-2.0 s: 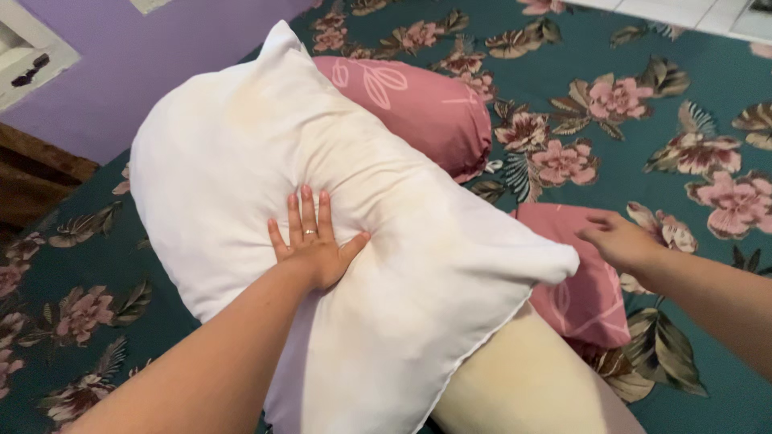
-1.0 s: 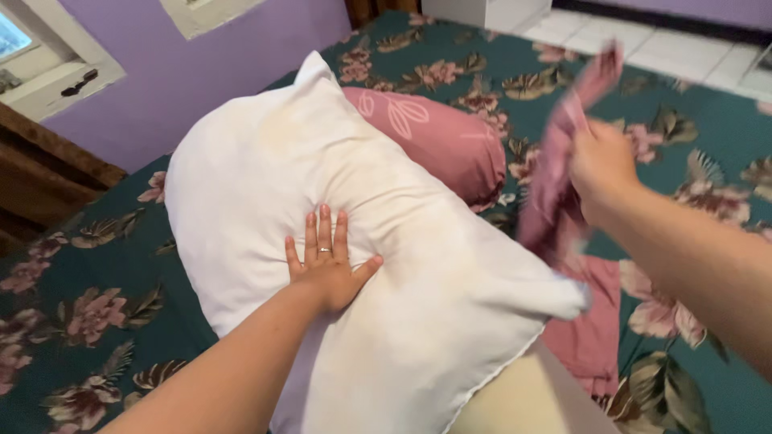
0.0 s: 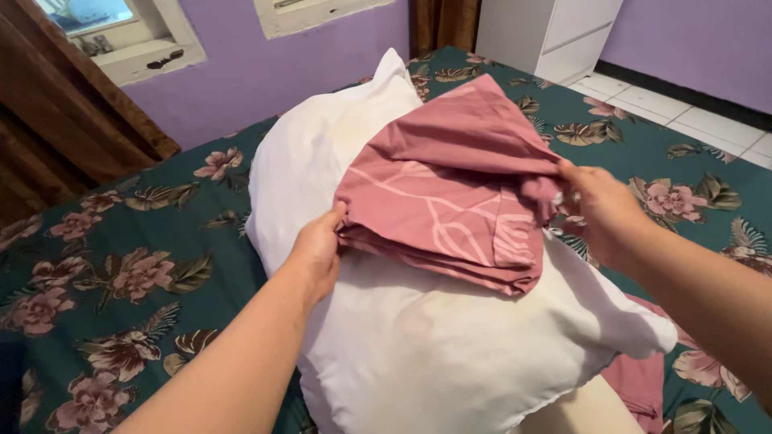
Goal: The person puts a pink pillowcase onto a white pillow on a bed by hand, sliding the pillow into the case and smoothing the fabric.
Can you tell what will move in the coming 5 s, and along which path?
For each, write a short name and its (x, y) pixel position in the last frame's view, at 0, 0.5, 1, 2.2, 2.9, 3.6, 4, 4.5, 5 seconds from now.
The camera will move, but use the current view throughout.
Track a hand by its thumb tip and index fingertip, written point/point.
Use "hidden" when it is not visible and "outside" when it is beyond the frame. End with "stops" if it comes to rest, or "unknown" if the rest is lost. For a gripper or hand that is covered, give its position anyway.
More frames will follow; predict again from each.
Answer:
pink leaf-print pillowcase: (637, 380) (637, 380) (637, 380) (578, 205) (445, 208) (460, 253) (465, 206) (440, 192) (446, 69)
pink drawstring bolster cover: (449, 193) (461, 197) (491, 201) (477, 243) (419, 248) (422, 168) (510, 103) (649, 244) (649, 244)
left hand: (341, 204)/(365, 205) (474, 229)/(391, 124) (525, 260)/(504, 202) (479, 224)/(493, 236) (413, 165)/(409, 154) (269, 158)/(298, 172) (256, 150)/(282, 160) (314, 139)/(319, 129) (257, 78)/(270, 84)
right hand: (565, 170)/(560, 180) (477, 189)/(470, 169) (683, 314)/(676, 321) (581, 244)/(548, 225) (503, 148)/(489, 137) (450, 184)/(468, 188) (549, 117)/(548, 104) (562, 237)/(558, 257) (697, 59)/(670, 62)

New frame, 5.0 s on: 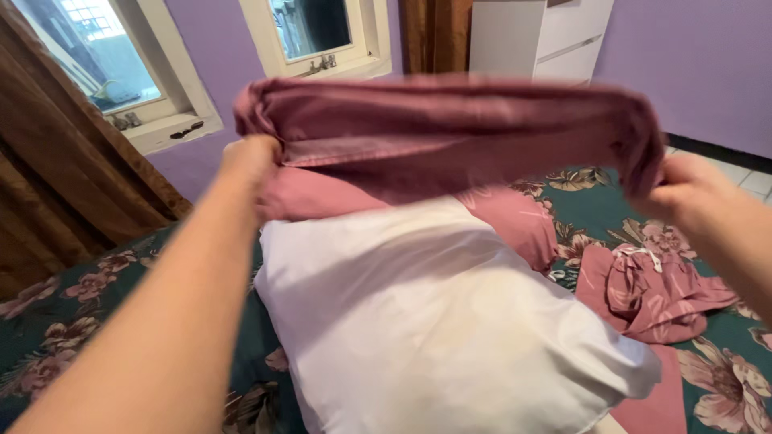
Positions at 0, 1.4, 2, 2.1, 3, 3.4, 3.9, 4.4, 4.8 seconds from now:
pink leaf-print pillowcase: (446, 139) (389, 267) (393, 235) (374, 231) (404, 218) (193, 216) outside (241, 324) (293, 312)
left hand: (281, 147)/(291, 152) (275, 230)/(249, 230) (336, 242)/(355, 244) (298, 223)/(321, 213) (309, 274)/(316, 278) (39, 259)/(46, 257) outside (42, 267)/(50, 266) (205, 230)/(196, 218)
right hand: (660, 120)/(637, 122) (446, 286)/(466, 277) (452, 252)/(449, 191) (455, 241)/(458, 200) (482, 192)/(477, 182) (290, 213)/(296, 199) (108, 318)/(118, 343) (304, 274)/(310, 267) (356, 218)/(345, 234)

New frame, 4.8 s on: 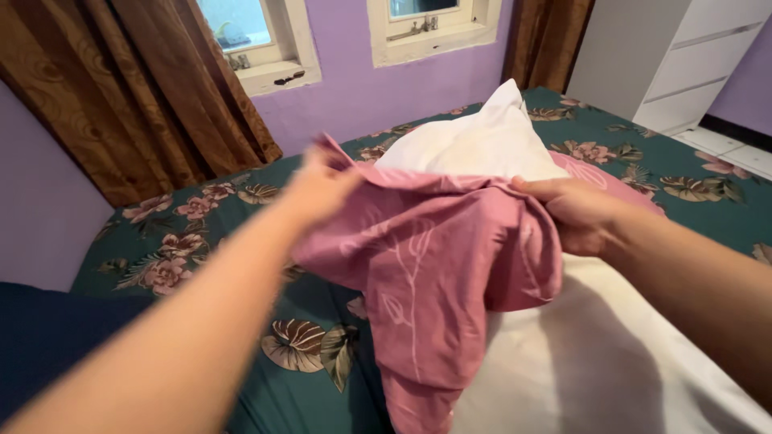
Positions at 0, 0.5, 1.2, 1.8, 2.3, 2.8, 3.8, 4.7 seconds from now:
white pillow: (561, 289) (561, 289) (561, 289) (501, 256) (534, 227) (576, 229) (557, 253) (554, 247)
pink leaf-print pillowcase: (428, 259) (423, 295) (251, 318) (255, 363) (278, 374) (351, 348) (372, 370) (333, 335)
left hand: (360, 167)/(348, 156) (414, 211)/(408, 210) (100, 163)/(108, 143) (202, 206)/(204, 201) (231, 236)/(222, 238) (390, 196)/(394, 209) (404, 236)/(404, 255) (336, 191)/(345, 182)
right hand: (511, 179)/(490, 194) (465, 187)/(457, 198) (386, 323)/(383, 328) (494, 216)/(540, 188) (559, 140)/(552, 123) (580, 70)/(593, 1) (690, 266)/(700, 291) (397, 278)/(376, 269)

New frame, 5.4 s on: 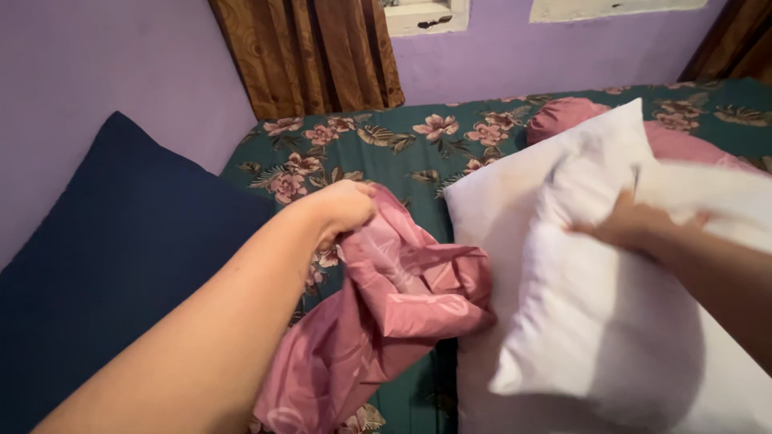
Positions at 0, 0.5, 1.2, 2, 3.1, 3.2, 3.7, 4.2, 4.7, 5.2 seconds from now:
white pillow: (645, 289) (720, 342) (663, 283) (698, 316) (738, 326) (734, 330) (771, 308) (758, 348) (762, 370) (722, 367)
pink leaf-print pillowcase: (374, 307) (420, 286) (533, 228) (448, 299) (520, 303) (517, 300) (537, 257) (497, 262) (516, 305) (518, 325)
left hand: (363, 219)/(380, 197) (471, 178)/(484, 139) (606, 315)/(679, 254) (506, 219)/(522, 178) (623, 274)/(627, 214) (624, 271)/(627, 207) (708, 271)/(711, 201) (707, 335)/(693, 279) (573, 225)/(530, 161) (567, 243)/(571, 223)
right hand: (566, 230)/(608, 199) (701, 201)/(683, 207) (563, 203)/(571, 178) (576, 392)/(523, 329) (671, 371)/(648, 276) (684, 431)/(642, 289) (731, 323)/(731, 252) (600, 405)/(603, 364) outside/(623, 381) outside

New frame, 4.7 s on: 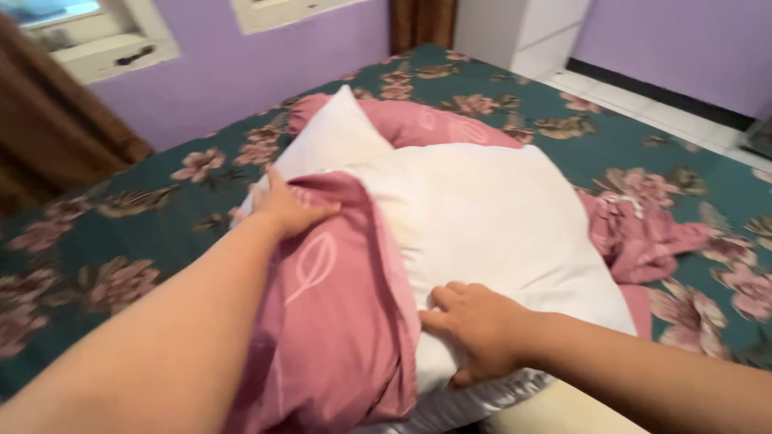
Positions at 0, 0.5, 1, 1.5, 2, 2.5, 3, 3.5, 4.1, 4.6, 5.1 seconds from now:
white pillow: (489, 253) (473, 262) (439, 184) (501, 135) (477, 208) (521, 254) (512, 241) (515, 226) (490, 242) (488, 248) (482, 265)
pink leaf-print pillowcase: (332, 307) (331, 332) (281, 250) (271, 156) (271, 187) (334, 165) (350, 194) (356, 145) (313, 262) (315, 298) (321, 308)
left hand: (335, 212)/(272, 173) (330, 236)/(326, 216) (255, 87)/(254, 71) (341, 209)/(303, 174) (328, 208)/(311, 218) (513, 210)/(508, 213) (327, 198)/(304, 180) (328, 233)/(318, 240) (389, 208)/(374, 198) (344, 188)/(306, 172) (332, 228)/(325, 220)
right hand: (460, 387)/(419, 325) (465, 168)/(448, 98) (435, 56)/(441, 31) (479, 185)/(464, 164) (420, 260)/(374, 217) (403, 173)/(401, 147) (421, 188)/(419, 173) (437, 171)/(435, 162) (393, 331)/(385, 328) (431, 382)/(390, 374) (411, 203)/(392, 121)

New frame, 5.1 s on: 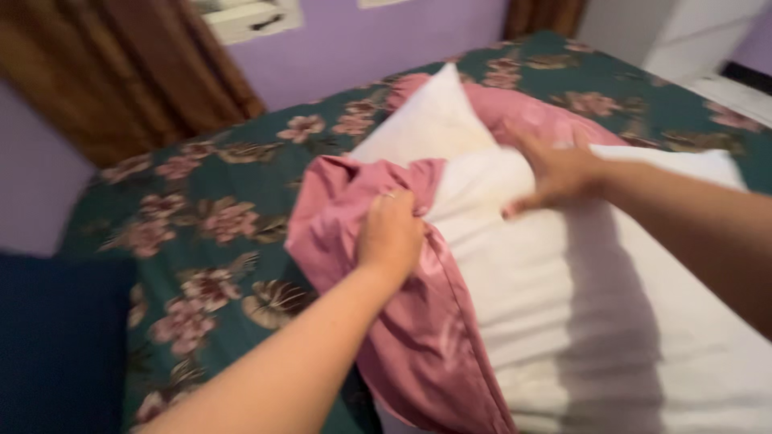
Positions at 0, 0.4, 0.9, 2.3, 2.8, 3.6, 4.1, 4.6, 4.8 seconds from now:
white pillow: (573, 295) (591, 280) (601, 284) (631, 292) (615, 251) (538, 238) (602, 265) (647, 276) (641, 274)
pink leaf-print pillowcase: (392, 295) (352, 294) (383, 231) (433, 198) (427, 234) (395, 237) (439, 224) (468, 203) (438, 183)
left hand: (418, 220)/(413, 211) (385, 170)/(386, 178) (588, 126)/(589, 126) (582, 168)/(579, 164) (574, 180)/(566, 186) (360, 120)/(398, 118) (441, 69)/(455, 77) (592, 153)/(617, 138) (592, 149)/(559, 123)
right hand: (504, 212)/(504, 122) (450, 230)/(434, 181) (464, 216)/(464, 176) (523, 196)/(522, 190) (507, 151)/(509, 152) (409, 207)/(408, 199) (578, 209)/(592, 191) (591, 311)/(607, 238) (611, 231)/(619, 188)

